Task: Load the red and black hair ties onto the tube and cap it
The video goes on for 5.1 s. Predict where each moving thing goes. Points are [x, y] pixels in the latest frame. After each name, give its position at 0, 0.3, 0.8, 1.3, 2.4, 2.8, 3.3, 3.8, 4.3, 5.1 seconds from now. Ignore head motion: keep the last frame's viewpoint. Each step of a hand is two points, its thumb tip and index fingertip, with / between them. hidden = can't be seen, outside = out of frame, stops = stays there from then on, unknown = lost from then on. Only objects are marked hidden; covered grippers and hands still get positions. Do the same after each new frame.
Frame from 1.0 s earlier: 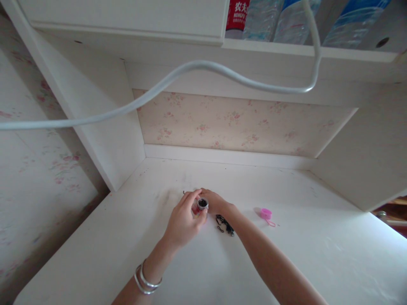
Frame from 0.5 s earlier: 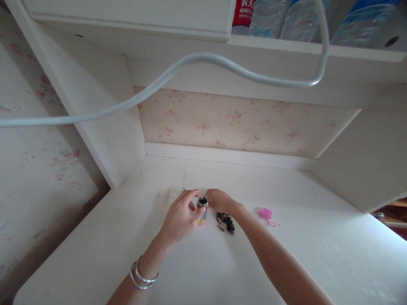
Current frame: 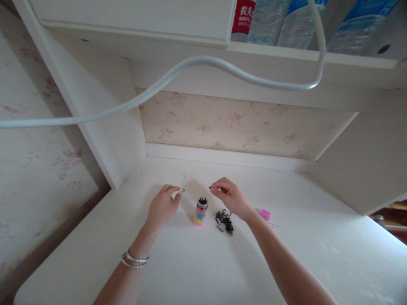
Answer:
black hair tie: [211, 187] [201, 199] hidden hidden hidden hidden hidden hidden hidden hidden
black hair tie: [182, 191] [182, 191] [181, 191] hidden [208, 202] [206, 203] [205, 203] hidden hidden hidden
black hair tie: hidden hidden hidden hidden hidden hidden [232, 212] [223, 204] [200, 203] hidden
left hand: [179, 194]/[181, 190] [183, 198]/[184, 193] [183, 196]/[184, 191] [181, 194]/[183, 196] [203, 199]/[207, 199] [202, 203]/[207, 202] [202, 198]/[203, 200] [203, 205]/[200, 195] [203, 214]/[204, 201] [204, 214]/[204, 199]
right hand: [211, 190]/[209, 191] [205, 199]/[201, 200] [203, 201]/[198, 191] [204, 200]/[199, 190] [234, 213]/[230, 208] [235, 213]/[232, 215] [237, 213]/[235, 214] [227, 205]/[225, 207] [204, 202]/[203, 197] [206, 196]/[206, 193]

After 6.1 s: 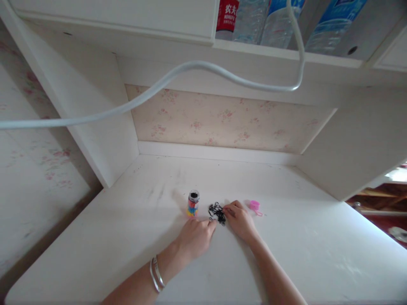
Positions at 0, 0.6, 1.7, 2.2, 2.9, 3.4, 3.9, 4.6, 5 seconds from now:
black hair tie: [222, 208] [219, 199] [193, 193] [193, 194] [192, 196] hidden hidden hidden hidden
black hair tie: hidden hidden hidden hidden [187, 188] [194, 195] [194, 192] hidden hidden
black hair tie: hidden hidden hidden hidden hidden hidden [216, 204] [207, 199] [193, 196]
left hand: [213, 230]/[214, 230] [212, 226]/[213, 224] [210, 224]/[210, 227] [211, 225]/[211, 227] [184, 193]/[187, 189] [190, 199]/[194, 195] [190, 199]/[194, 194] [195, 201]/[195, 193] [194, 202]/[195, 192]
right hand: [226, 209]/[222, 210] [224, 202]/[221, 203] [199, 194]/[194, 196] [195, 196]/[192, 200] [195, 202]/[193, 202] [197, 203]/[193, 201] [220, 207]/[218, 207] [213, 202]/[210, 203] [197, 195]/[194, 193]

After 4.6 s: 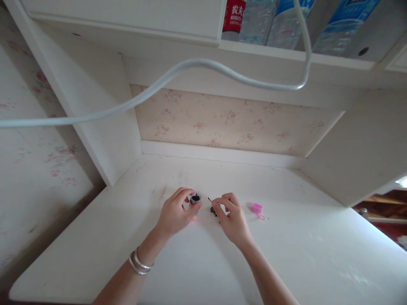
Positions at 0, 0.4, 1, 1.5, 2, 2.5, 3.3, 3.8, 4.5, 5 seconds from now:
black hair tie: [209, 200] [195, 196] hidden hidden hidden hidden hidden hidden hidden hidden
left hand: [197, 202]/[197, 193] [196, 203]/[197, 193] [197, 203]/[197, 192] [198, 204]/[196, 190] [221, 233]/[223, 236] [223, 229]/[225, 229] [218, 222]/[219, 225] [218, 219]/[220, 221] [195, 199]/[196, 195] [196, 199]/[197, 197]
right hand: [215, 203]/[211, 204] [199, 195]/[196, 194] [199, 192]/[200, 186] [231, 204]/[227, 202] [225, 209]/[221, 208] [227, 205]/[225, 209] [230, 202]/[228, 206] stops

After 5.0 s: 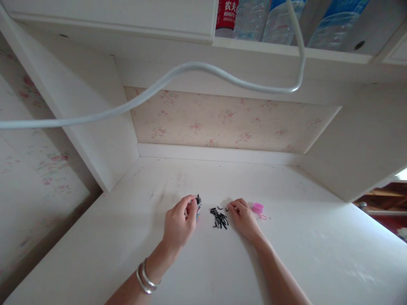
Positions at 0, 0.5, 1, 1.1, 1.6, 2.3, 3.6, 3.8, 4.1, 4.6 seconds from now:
black hair tie: [227, 209] [227, 209] [222, 202] [217, 201] [198, 199] hidden hidden hidden hidden hidden
black hair tie: hidden hidden hidden hidden hidden hidden hidden [215, 226] [216, 225] [208, 204]
left hand: [195, 203]/[196, 200] [195, 204]/[194, 199] [203, 207]/[196, 195] [203, 207]/[197, 195] [202, 209]/[202, 198] [198, 211]/[202, 198] [215, 230]/[220, 229] [214, 230]/[215, 228] [213, 227]/[213, 232] [202, 211]/[206, 206]
right hand: [231, 205]/[229, 209] [230, 205]/[228, 209] [228, 202]/[224, 202] [223, 200]/[219, 201] [202, 196]/[198, 201] [210, 209]/[195, 200] [227, 212]/[223, 211] [228, 212]/[221, 207] [227, 212]/[222, 211] [227, 211]/[222, 211]

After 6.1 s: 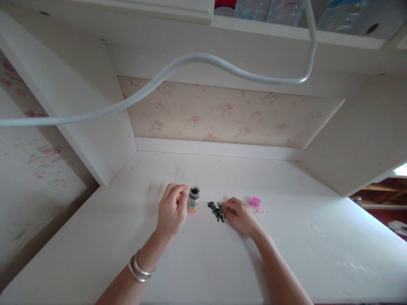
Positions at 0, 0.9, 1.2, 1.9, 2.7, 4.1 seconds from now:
black hair tie: [220, 205] [224, 205] [224, 194] [192, 190] [194, 189] hidden
left hand: [185, 192]/[189, 190] [216, 231]/[222, 228] [215, 230]/[219, 228] [213, 229]/[214, 226] [211, 224]/[211, 225] [206, 211]/[207, 211]
right hand: [226, 208]/[219, 206] [231, 200]/[228, 203] [228, 193]/[225, 196] [198, 190]/[194, 193] [198, 189]/[195, 191] [213, 216]/[211, 219]

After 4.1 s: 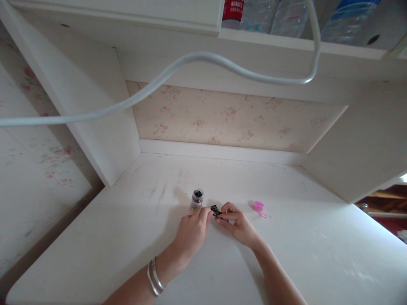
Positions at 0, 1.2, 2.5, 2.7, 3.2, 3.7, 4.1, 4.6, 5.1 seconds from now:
left hand: [209, 214]/[210, 214] [192, 194]/[195, 193] [201, 204]/[199, 192] [200, 204]/[199, 193] [200, 204]/[200, 193] [199, 204]/[200, 194] [199, 204]/[200, 194] [198, 203]/[200, 191] [198, 204]/[196, 187]
right hand: [217, 219]/[214, 222] [222, 208]/[219, 207] [202, 193]/[196, 193] [205, 196]/[193, 194] [211, 205]/[196, 199] [214, 204]/[196, 193] [216, 207]/[195, 197] [211, 205]/[194, 199] [220, 199]/[208, 190]

